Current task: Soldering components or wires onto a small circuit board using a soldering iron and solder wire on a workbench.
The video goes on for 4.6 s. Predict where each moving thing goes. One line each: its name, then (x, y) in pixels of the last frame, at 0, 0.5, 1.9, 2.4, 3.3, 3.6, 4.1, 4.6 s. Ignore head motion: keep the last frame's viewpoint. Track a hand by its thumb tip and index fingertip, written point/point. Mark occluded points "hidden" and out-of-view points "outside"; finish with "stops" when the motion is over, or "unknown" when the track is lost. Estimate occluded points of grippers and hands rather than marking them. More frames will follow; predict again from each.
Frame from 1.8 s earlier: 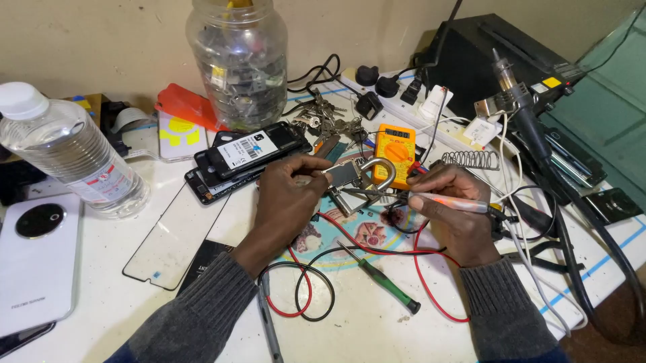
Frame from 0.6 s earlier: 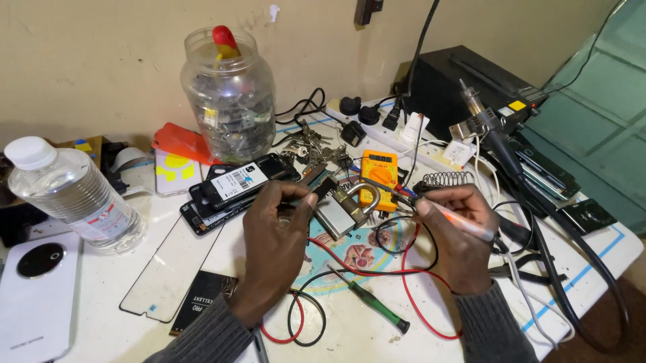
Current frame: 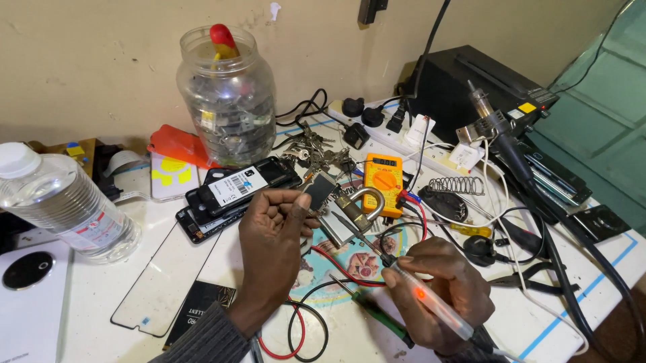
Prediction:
soldering iron with translucent handle: (408, 281) (401, 277) (416, 274) (417, 270) (420, 208) (414, 209) (433, 207) (438, 211)
small circuit board with screen: (318, 193) (320, 194) (320, 194) (319, 193) (343, 214) (364, 231) (375, 219) (377, 221)
left hand: (305, 200)/(302, 198) (309, 201)/(306, 200) (308, 200)/(305, 199) (304, 204)/(303, 198) (326, 211)/(324, 213) (348, 221)/(345, 222) (360, 225)/(359, 212) (361, 225)/(360, 222)
right hand: (387, 269)/(405, 263) (383, 266)/(400, 261) (395, 258)/(413, 254) (396, 250)/(405, 255) (403, 207)/(403, 187) (378, 247)/(400, 184) (387, 245)/(424, 179) (386, 245)/(429, 183)

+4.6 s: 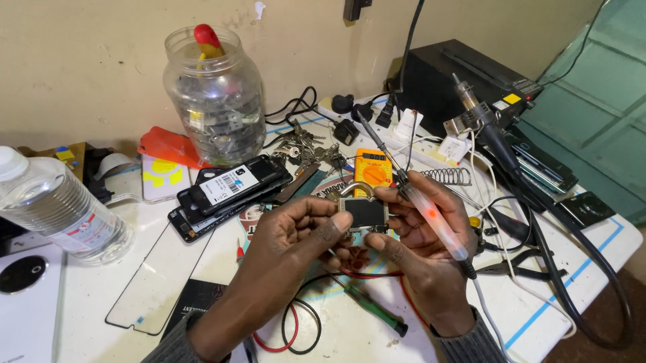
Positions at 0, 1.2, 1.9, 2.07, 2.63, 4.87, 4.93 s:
soldering iron with translucent handle: (422, 204) (418, 207) (420, 207) (422, 208) (549, 212) (500, 194) (500, 194)
small circuit board with screen: (363, 216) (356, 222) (354, 220) (354, 221) (325, 206) stops
left hand: (348, 220)/(348, 217) (336, 257)/(336, 241) (345, 229)/(334, 191) (347, 231)/(344, 204) (310, 221)/(308, 200) stops
right hand: (373, 238)/(413, 177) (384, 244)/(404, 181) (378, 236)/(409, 182) (378, 237)/(411, 183) (560, 190)/(527, 187) unknown

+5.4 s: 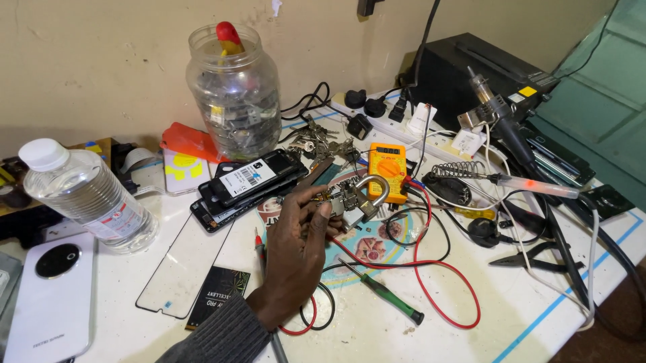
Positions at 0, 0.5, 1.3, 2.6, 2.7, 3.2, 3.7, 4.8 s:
soldering iron with translucent handle: (516, 183) (516, 183) (561, 208) (434, 235) (434, 235) (430, 236) (431, 237) (453, 233)
small circuit board with screen: (341, 198) (341, 197) (332, 193) (344, 211) (342, 213) (342, 214) (342, 213) (314, 260)
left hand: (326, 208)/(327, 187) (326, 208)/(324, 187) (322, 204)/(321, 179) (327, 209)/(334, 190) (327, 208)/(334, 189) (327, 208)/(335, 191) (327, 209)/(335, 190) (321, 229)/(321, 235)

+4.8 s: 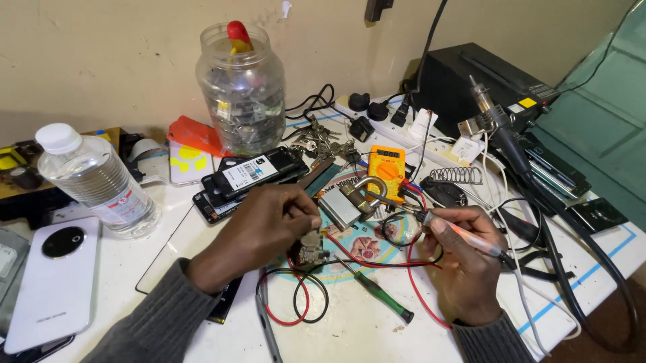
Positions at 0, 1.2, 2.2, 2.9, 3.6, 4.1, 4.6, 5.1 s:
soldering iron with translucent handle: (444, 227) (413, 221) (431, 267) (426, 266) stops
small circuit board with screen: (311, 249) hidden (324, 261) stops
left hand: (319, 220)/(319, 226) (344, 271)/(363, 235) (330, 252)/(321, 254) stops
right hand: (435, 221)/(436, 218) (373, 239)/(389, 204) (426, 259)/(416, 253) (418, 260)/(407, 253) stops

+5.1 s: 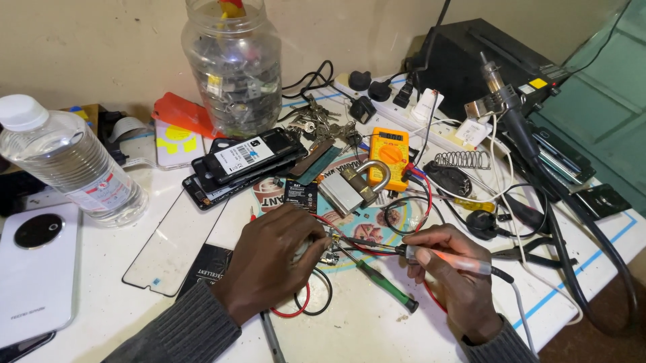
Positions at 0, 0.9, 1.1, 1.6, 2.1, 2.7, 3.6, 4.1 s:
soldering iron with translucent handle: (430, 255) (430, 259) (429, 259) (443, 226) (426, 203) (452, 205) (439, 217) (446, 210)
flat teal and brown bar: (315, 161) (315, 161) (315, 161) (315, 161) (324, 151) (339, 152) (362, 178) (359, 181)
left hand: (329, 240)/(319, 244) (333, 244)/(320, 247) (333, 245)/(322, 246) (338, 202)/(333, 204) (307, 173)/(327, 134) (307, 169)/(313, 162) (317, 203)/(334, 201) (331, 201)/(335, 197)
right hand: (421, 250)/(409, 240) (421, 253)/(408, 244) (420, 254)/(406, 245) (432, 222)/(428, 209) (412, 196)/(409, 186) (443, 198)/(437, 186) (409, 205)/(412, 206) (428, 194)/(435, 190)

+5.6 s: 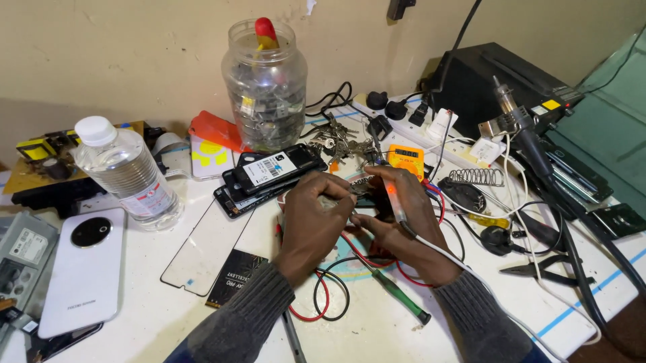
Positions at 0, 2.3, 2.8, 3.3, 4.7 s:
soldering iron with translucent handle: (394, 199) (444, 190) (414, 183) (395, 190) (462, 218)
small circuit board with screen: (360, 207) hidden (361, 193) (365, 200) (373, 194)
flat teal and brown bar: hidden (372, 195) (369, 185) hidden (385, 199)
right hand: (357, 215)/(368, 167) (416, 178)/(420, 166) (387, 179)/(387, 157) (374, 191)/(369, 164) (454, 215)/(447, 208)

